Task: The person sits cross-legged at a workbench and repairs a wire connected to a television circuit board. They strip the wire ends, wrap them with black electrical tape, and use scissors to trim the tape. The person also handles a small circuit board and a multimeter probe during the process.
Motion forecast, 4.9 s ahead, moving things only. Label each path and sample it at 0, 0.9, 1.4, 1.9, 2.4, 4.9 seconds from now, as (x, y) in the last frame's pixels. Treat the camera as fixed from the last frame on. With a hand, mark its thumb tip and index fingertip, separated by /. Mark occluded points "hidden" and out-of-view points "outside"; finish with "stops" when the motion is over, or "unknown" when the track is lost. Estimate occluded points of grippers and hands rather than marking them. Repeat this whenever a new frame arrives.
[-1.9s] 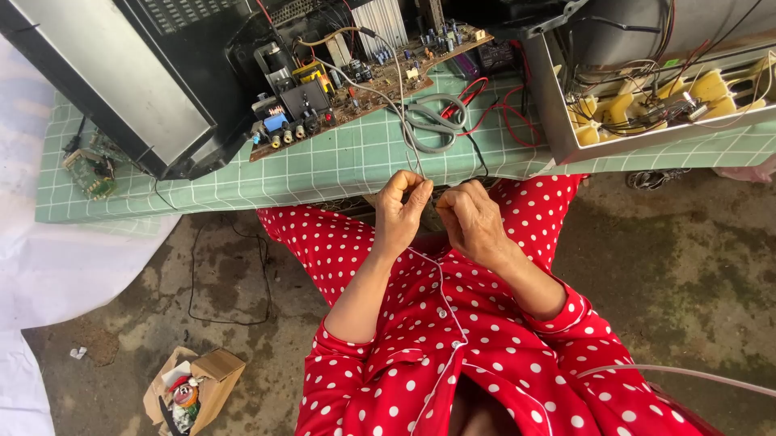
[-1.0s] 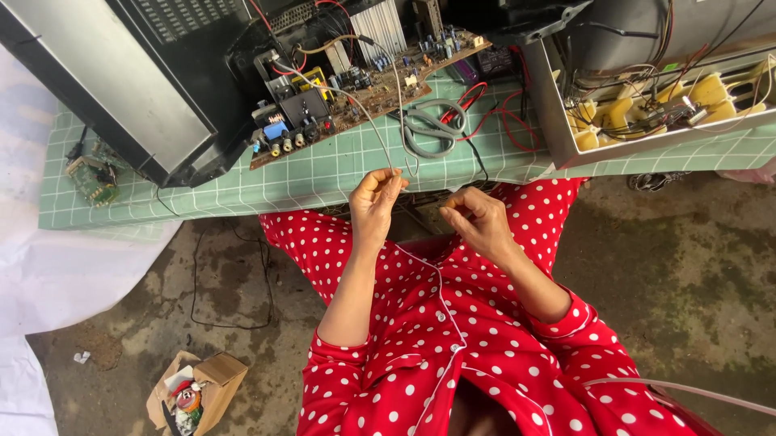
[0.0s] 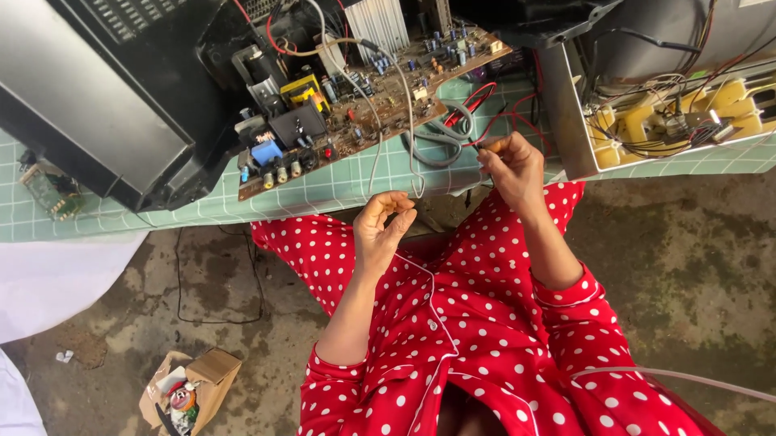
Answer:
left hand: (417, 212)/(408, 198) (405, 236)/(402, 230) (301, 260)/(304, 259) (255, 348)/(263, 341) (284, 344)/(285, 339) (236, 195)/(225, 173)
right hand: (481, 152)/(486, 152) (416, 223)/(414, 213) (411, 228)/(414, 219) (461, 193)/(461, 184) (472, 188)/(473, 183) outside

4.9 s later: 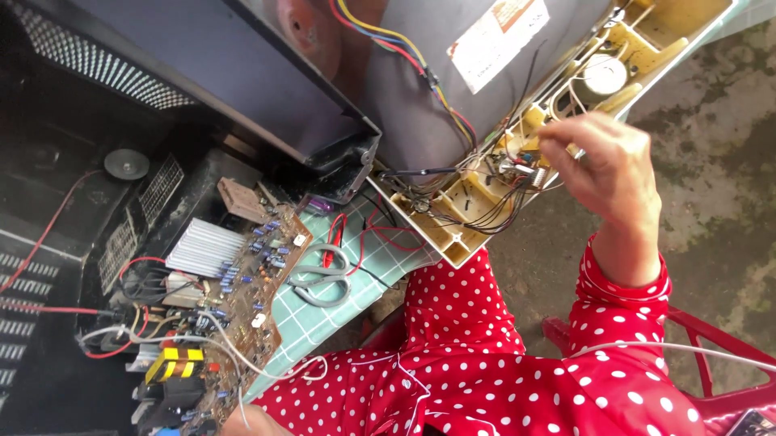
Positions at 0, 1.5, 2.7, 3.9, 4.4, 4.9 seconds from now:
large brown TV circuit board: (242, 321) (242, 321) (263, 333) (163, 323) (123, 282) (123, 273)
black and silver TV casing: (109, 230) (146, 274) (130, 325) (62, 366) outside outside
left hand: (198, 427)/(177, 419) outside outside outside outside outside
right hand: (544, 144)/(543, 130) (285, 350)/(260, 342) (288, 328)/(271, 330) (196, 287)/(186, 284) (159, 224)/(152, 221) (148, 218)/(123, 210)

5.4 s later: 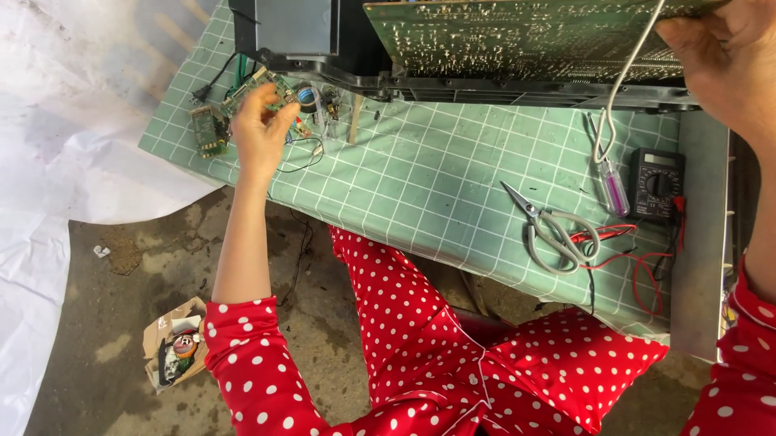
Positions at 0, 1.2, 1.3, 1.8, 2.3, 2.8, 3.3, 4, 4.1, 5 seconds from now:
large brown TV circuit board: (533, 36) (540, 73) (539, 75) (516, 90) (484, 155) (510, 194) (513, 202) (514, 210) stops
roll of black electrical tape: (306, 96) hidden hidden (302, 127) (277, 202) (302, 231) (313, 249) (495, 338) (515, 342) (606, 277)
small green circuit board: (257, 92) (224, 127) stops
left hand: (297, 107)/(275, 86) (310, 119)/(307, 114) (312, 117)/(307, 109) (310, 123)/(304, 116) (269, 212)/(272, 195) (303, 242)/(304, 224) (315, 267)/(312, 239) (496, 353)/(497, 342) (519, 363)/(517, 354) (520, 308)/(514, 289)
right hand: (661, 23)/(664, 25) (671, 62)/(689, 48) (675, 66)/(690, 50) (660, 88)/(674, 70) (619, 160)/(630, 150) (578, 212)/(587, 201) (575, 217)/(575, 206) (546, 338)/(544, 316) (527, 345)/(523, 320) (607, 270)/(622, 266)

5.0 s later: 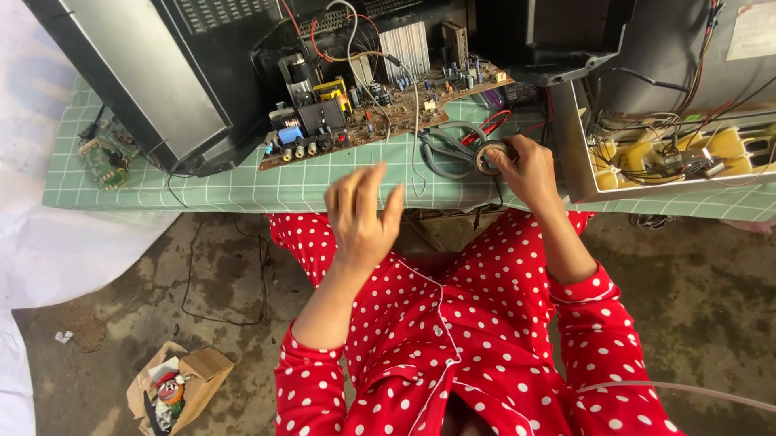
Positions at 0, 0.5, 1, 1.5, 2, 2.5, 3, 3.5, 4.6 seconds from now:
grey wire with straight end: (367, 91) (369, 96) (394, 144) (389, 142) (390, 160) (368, 108) stops
grey wire with hooked end: (417, 116) (417, 116) (417, 116) (420, 133) (414, 153) (413, 154) (415, 144) (423, 138) (418, 120)
left hand: (402, 182)/(387, 164) (383, 136)/(381, 134) (394, 231)/(394, 233) (396, 237)/(396, 239) (415, 270)/(414, 273) (412, 240)/(406, 227) (420, 231)/(416, 226) (415, 225)/(415, 223) (360, 177)/(386, 182)
right hand: (488, 150)/(502, 145) (496, 150)/(506, 142) (440, 175)/(441, 165) (425, 201)/(422, 201) (429, 246)/(429, 249) (420, 241)/(426, 240) (434, 220)/(435, 224) (442, 211)/(442, 217) (433, 210)/(436, 200)

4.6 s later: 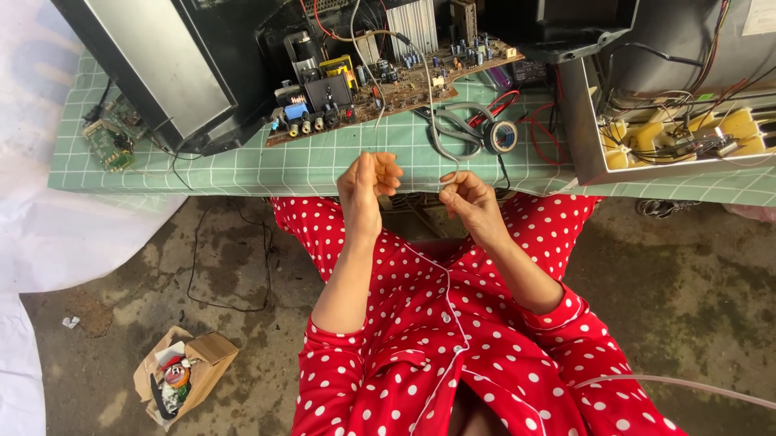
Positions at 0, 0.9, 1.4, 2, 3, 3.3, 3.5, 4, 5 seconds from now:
roll of black electrical tape: (502, 136) (502, 136) (502, 136) (502, 136) (476, 148) (462, 155) (462, 156) (421, 178) (433, 181)
grey wire with straight end: (373, 80) (397, 116) (401, 120) (400, 119) (382, 82) stops
left hand: (365, 154)/(392, 160) (413, 203)/(429, 205) (392, 198)/(399, 196) (422, 192)/(427, 188) (430, 193)/(431, 179) (455, 176)/(456, 154) (458, 178)/(457, 162) (414, 195)/(418, 197) (433, 203)/(415, 176)
right hand: (439, 191)/(442, 181) (434, 208)/(422, 199) (425, 205)/(422, 209) (426, 200)/(427, 221) (495, 158)/(488, 160) (486, 159)/(474, 164) (486, 154)/(469, 159) (442, 186)/(439, 179) (458, 178)/(447, 182)

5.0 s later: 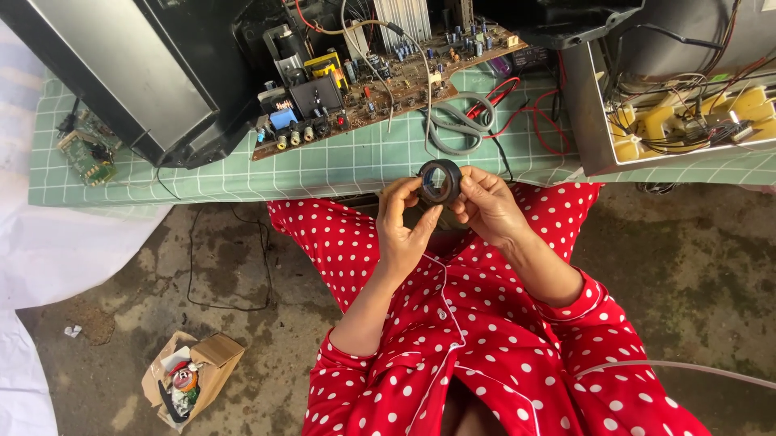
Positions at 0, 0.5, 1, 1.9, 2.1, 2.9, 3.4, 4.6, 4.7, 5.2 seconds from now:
roll of black electrical tape: (439, 182) (437, 184) (429, 188) (464, 187) (462, 194) (442, 201) (434, 199) (422, 196) (423, 194) (428, 197)
left hand: (441, 204)/(421, 178) (425, 201)/(417, 174) (422, 203)/(407, 173) (444, 218)/(443, 215) (445, 217)/(445, 208) (427, 211)/(424, 188) (414, 206)/(421, 186) (432, 212)/(426, 208) (434, 213)/(428, 208) (439, 216)/(433, 205)
right hand: (464, 175)/(452, 180) (466, 178)/(453, 181) (465, 174)/(440, 170) (472, 172)/(444, 169) (473, 176)/(444, 172) (445, 213)/(444, 185) (436, 219)/(439, 189) (436, 210)/(438, 197) (435, 210)/(437, 200) (441, 205)/(446, 209)

